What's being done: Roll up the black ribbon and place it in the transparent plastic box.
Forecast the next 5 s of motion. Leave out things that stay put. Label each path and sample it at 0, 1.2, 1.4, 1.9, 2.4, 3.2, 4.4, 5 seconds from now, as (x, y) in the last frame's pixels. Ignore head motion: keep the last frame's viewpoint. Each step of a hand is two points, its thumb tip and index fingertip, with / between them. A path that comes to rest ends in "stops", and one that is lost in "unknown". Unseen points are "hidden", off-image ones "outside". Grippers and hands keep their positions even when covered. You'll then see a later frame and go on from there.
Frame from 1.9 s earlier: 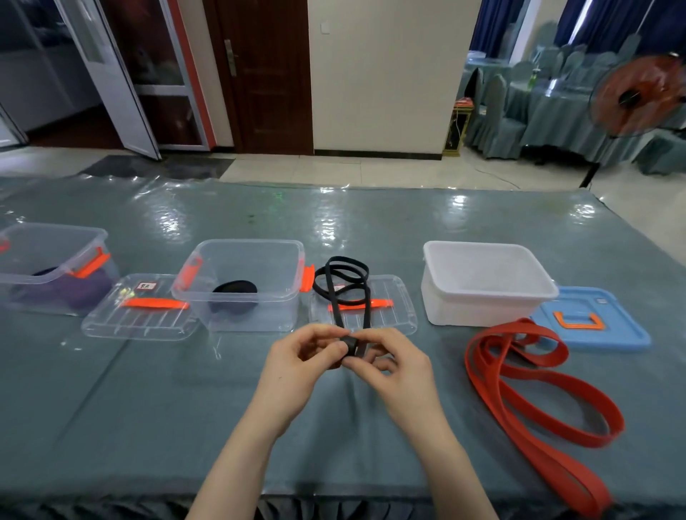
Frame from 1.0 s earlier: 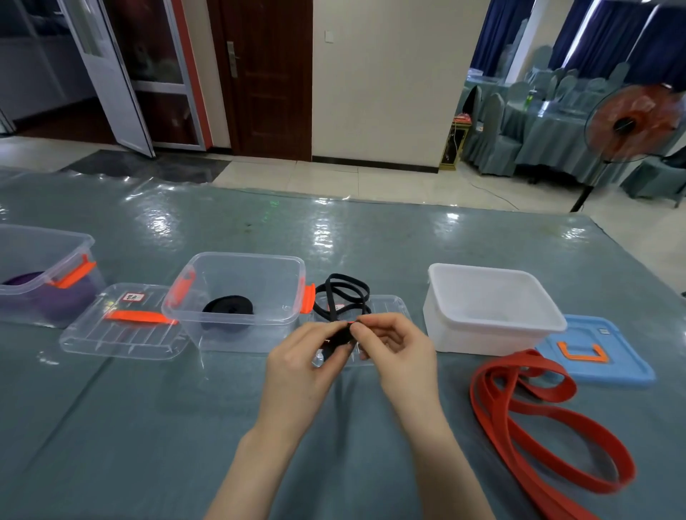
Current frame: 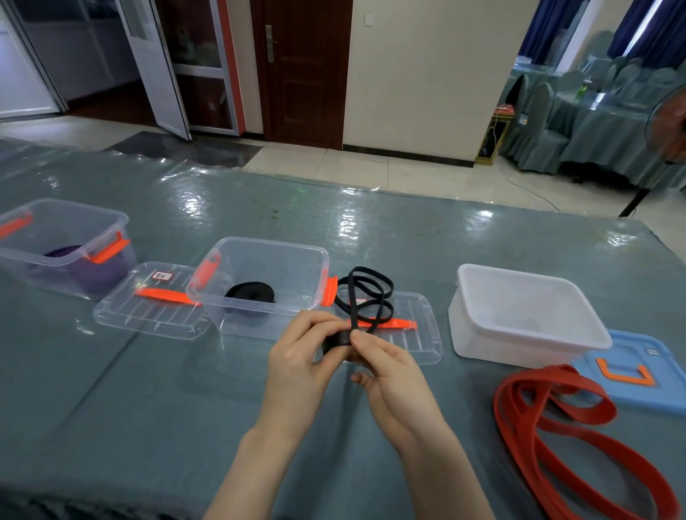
black ribbon: (345, 335) (344, 332) (347, 321) (346, 322) (345, 328) (354, 315) (357, 320) (357, 309)
left hand: (347, 342)/(347, 327) (341, 342)/(342, 310) (341, 334)/(340, 309) (342, 333)/(345, 304) (339, 335)/(346, 313) (344, 329)/(344, 302) (346, 329)/(350, 297) (347, 324)/(348, 288)
right hand: (351, 334)/(333, 338) (359, 344)/(352, 323) (360, 336)/(357, 317) (358, 334)/(357, 316) (354, 341)/(352, 324) (362, 325)/(365, 314) (366, 331)/(366, 314) (364, 319)/(367, 303)

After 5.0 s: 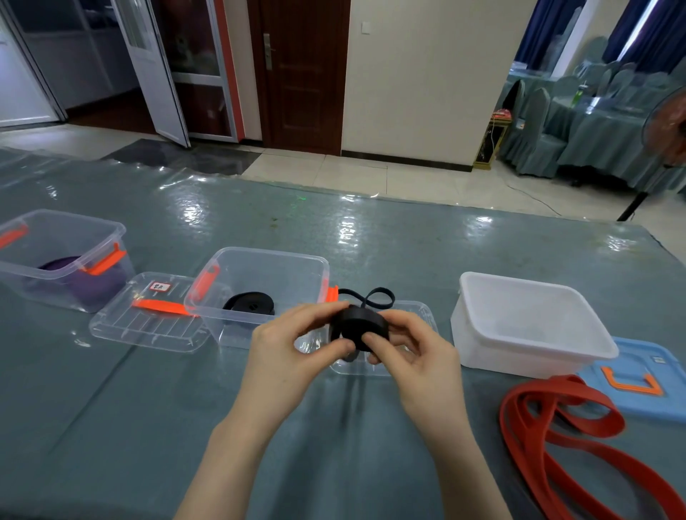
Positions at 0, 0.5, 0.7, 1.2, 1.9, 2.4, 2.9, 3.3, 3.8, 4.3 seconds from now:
black ribbon: (360, 326) (356, 333) (358, 323) (353, 328) (357, 329) (358, 328) (360, 333) (359, 346) (364, 351) (357, 354)
left hand: (349, 341)/(351, 304) (345, 339)/(354, 311) (344, 336)/(348, 309) (341, 340)/(345, 309) (341, 336)/(346, 319) (341, 335)/(347, 320) (345, 345)/(349, 321) (350, 349)/(357, 323) (348, 348)/(360, 330) (343, 365)/(354, 338)
right hand: (367, 337)/(371, 320) (362, 341)/(360, 324) (369, 335)/(367, 320) (366, 335)/(369, 324) (363, 343)/(368, 316) (370, 332)/(372, 319) (378, 335)/(378, 324) (370, 349)/(367, 336) (380, 346)/(378, 329) (374, 358)/(370, 338)

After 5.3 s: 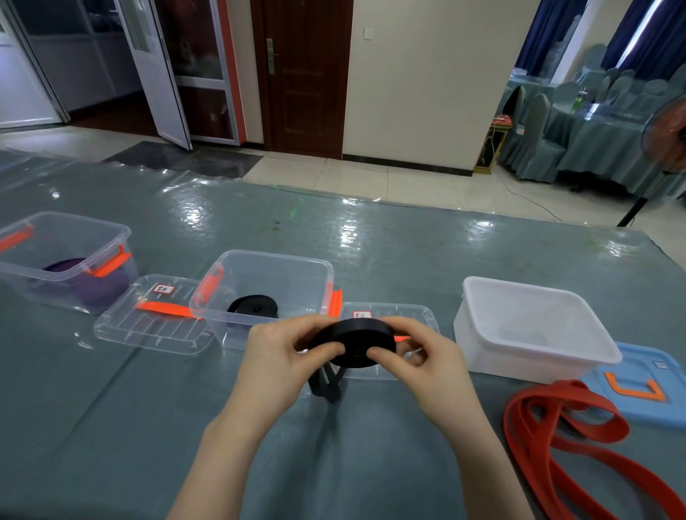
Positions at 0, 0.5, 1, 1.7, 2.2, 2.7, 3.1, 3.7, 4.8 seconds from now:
black ribbon: (356, 342) (356, 340) (365, 340) (370, 363) (375, 360) (354, 375) (318, 368) (290, 320) (283, 284)
left hand: (339, 348)/(347, 327) (337, 348)/(343, 328) (345, 336)/(351, 318) (354, 367)/(362, 348) (349, 343)/(357, 328) (339, 369)/(345, 351) (300, 356)/(308, 340) (269, 319)/(272, 297) (267, 279)/(267, 264)
right hand: (369, 349)/(370, 328) (369, 349)/(372, 328) (379, 348)/(384, 325) (382, 358)/(381, 335) (389, 347)/(391, 333) (360, 363)/(357, 348) (335, 361)/(333, 346) (311, 327)/(311, 313) (298, 284)/(294, 269)

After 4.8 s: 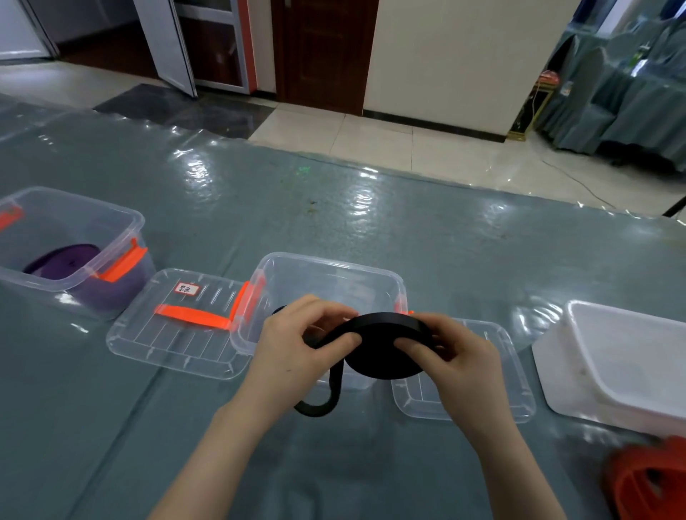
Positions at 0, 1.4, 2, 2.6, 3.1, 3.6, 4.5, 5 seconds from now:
black ribbon: (383, 346) (406, 380) (401, 366) (391, 378) (399, 386) (400, 385) (409, 392) (411, 395)
left hand: (357, 336)/(359, 316) (369, 363)/(374, 346) (369, 356)/(378, 337) (371, 356)/(381, 339) (364, 356)/(377, 344) (367, 350)/(381, 337) (382, 353)/(395, 333) (386, 356)/(394, 321)
right hand: (400, 343)/(400, 326) (420, 373)/(419, 353) (420, 362)/(421, 343) (410, 373)/(406, 357) (410, 374)/(405, 363) (416, 371)/(411, 357) (412, 352)/(402, 337) (412, 355)/(403, 332)

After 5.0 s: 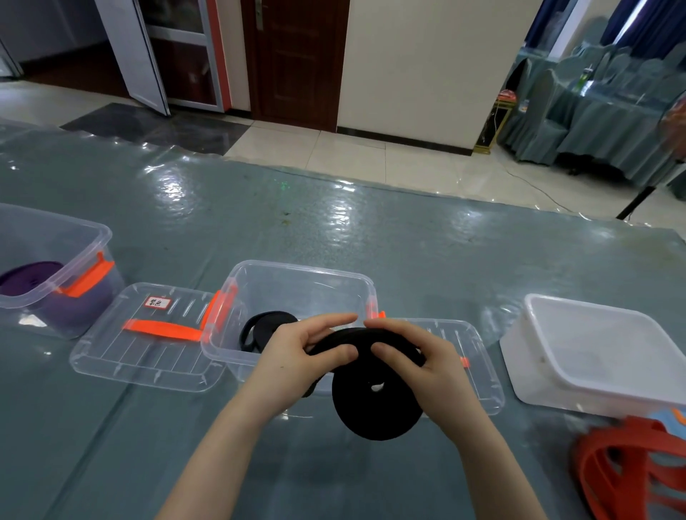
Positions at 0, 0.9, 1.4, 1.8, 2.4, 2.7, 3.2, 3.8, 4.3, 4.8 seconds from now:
black ribbon: (376, 385) (396, 378) (388, 381) (388, 366) (360, 373) (342, 384) (344, 369) (344, 343) (330, 322) (324, 322)
left hand: (352, 350)/(358, 316) (309, 327)/(318, 304) (339, 325)/(352, 313) (355, 332)/(353, 328) (342, 345)/(348, 321) (337, 350)/(348, 330) (333, 339)/(342, 315) (324, 342)/(327, 298) (320, 332)/(312, 282) (311, 313)/(314, 281)
right hand: (377, 347)/(367, 325) (405, 341)/(398, 326) (390, 345)/(382, 325) (396, 328)/(392, 311) (381, 341)/(385, 327) (363, 362)/(359, 349) (367, 347)/(361, 339) (366, 320)/(357, 323) (349, 296)/(369, 260) (333, 307)/(342, 293)

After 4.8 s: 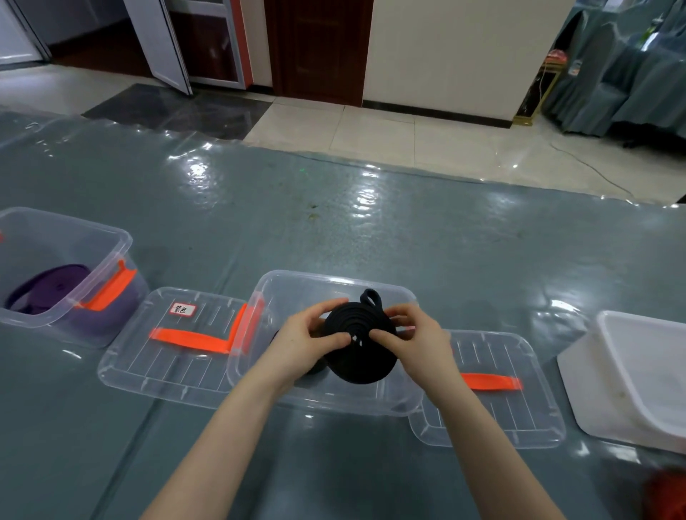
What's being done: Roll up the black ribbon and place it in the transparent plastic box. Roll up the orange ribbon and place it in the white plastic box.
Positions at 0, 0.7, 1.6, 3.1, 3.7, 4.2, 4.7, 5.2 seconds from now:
black ribbon: (359, 342) (345, 344) (346, 364) (340, 355) (340, 355) (340, 355) hidden hidden
orange ribbon: (667, 496) (667, 496) (667, 496) (667, 496) outside outside outside outside
left hand: (347, 339)/(350, 301) (335, 336)/(345, 324) (318, 368)/(332, 340) outside outside outside outside outside
right hand: (372, 332)/(382, 315) (328, 374)/(358, 318) (338, 392)/(358, 333) outside outside outside outside outside

